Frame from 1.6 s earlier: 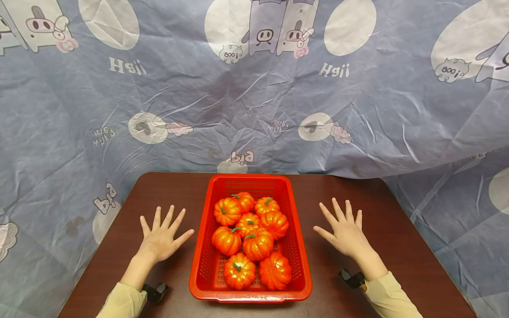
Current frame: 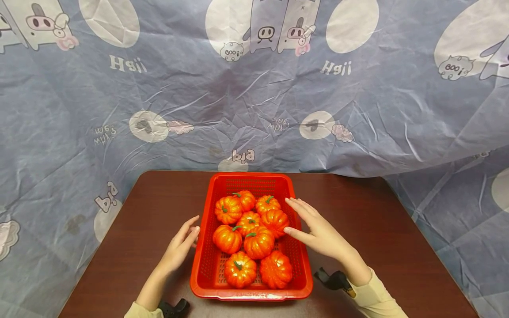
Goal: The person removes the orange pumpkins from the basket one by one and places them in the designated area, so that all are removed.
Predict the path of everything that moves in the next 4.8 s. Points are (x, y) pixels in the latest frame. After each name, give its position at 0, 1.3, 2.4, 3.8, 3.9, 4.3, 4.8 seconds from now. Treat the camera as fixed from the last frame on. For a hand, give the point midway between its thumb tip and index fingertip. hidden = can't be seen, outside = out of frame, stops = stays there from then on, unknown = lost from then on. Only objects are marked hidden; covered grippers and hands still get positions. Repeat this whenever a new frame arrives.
small orange pumpkin: (258, 243) (259, 243) (257, 241) (282, 200) (288, 197) (304, 191) (314, 191)
right hand: (291, 216) (267, 234) (261, 238) (293, 200) (297, 196) (315, 190) (324, 190)

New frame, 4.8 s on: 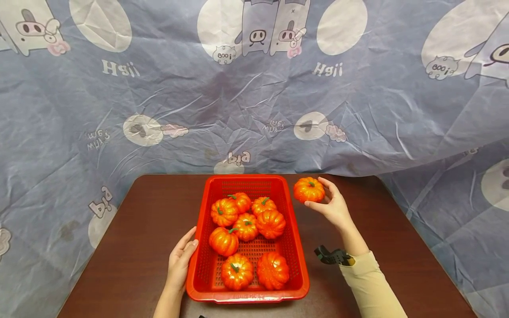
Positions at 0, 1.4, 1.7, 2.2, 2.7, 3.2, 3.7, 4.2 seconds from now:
small orange pumpkin: (309, 191) (310, 201) stops
right hand: (318, 190) (318, 200) (318, 202) (318, 202) (320, 200) (320, 190) (307, 184) (294, 191)

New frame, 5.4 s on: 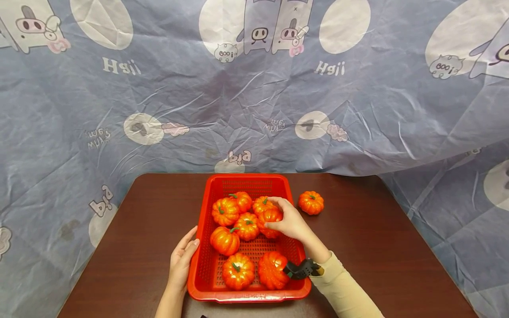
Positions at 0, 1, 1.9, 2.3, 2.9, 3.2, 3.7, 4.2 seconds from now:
small orange pumpkin: (271, 223) (272, 227) (271, 235) (273, 235) (282, 212) (296, 204) (319, 200) (334, 200)
right hand: (272, 212) (275, 221) (274, 229) (275, 228) (291, 208) (307, 201) (330, 198) (343, 198)

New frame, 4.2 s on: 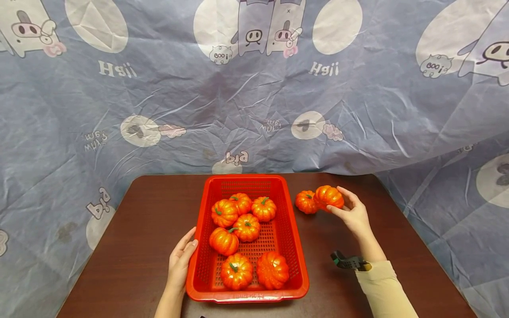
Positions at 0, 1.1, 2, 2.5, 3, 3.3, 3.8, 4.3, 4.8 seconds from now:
right hand: (339, 197) (346, 203) (341, 203) (339, 204) (341, 205) (341, 204) (345, 202) (347, 189) (329, 175)

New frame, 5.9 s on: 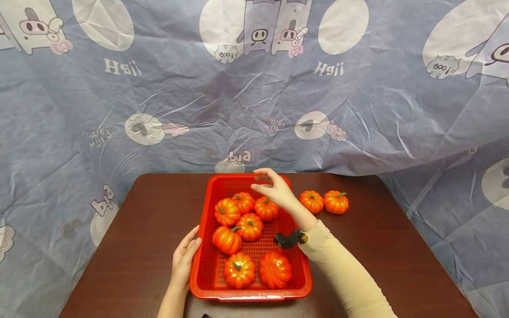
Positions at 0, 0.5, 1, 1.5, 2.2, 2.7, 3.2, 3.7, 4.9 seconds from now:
small orange pumpkin: (227, 212) (227, 212) (227, 212) (227, 211) (229, 209) (237, 186) (281, 162) (332, 165) (367, 200)
right hand: (259, 179) (239, 191) (235, 204) (236, 210) (237, 207) (248, 185) (293, 163) (343, 167) (378, 202)

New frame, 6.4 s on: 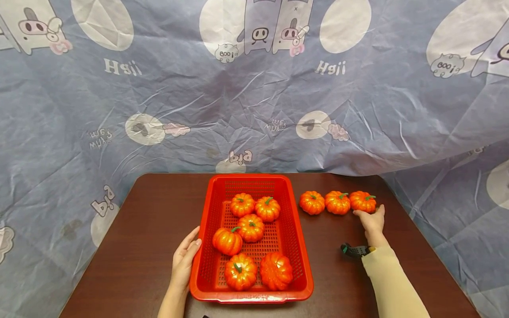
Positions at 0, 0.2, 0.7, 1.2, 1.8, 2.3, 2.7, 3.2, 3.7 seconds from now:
right hand: (377, 208) (379, 205) (374, 182) (345, 163) (308, 162) (271, 181) (252, 205) (252, 215) (255, 223)

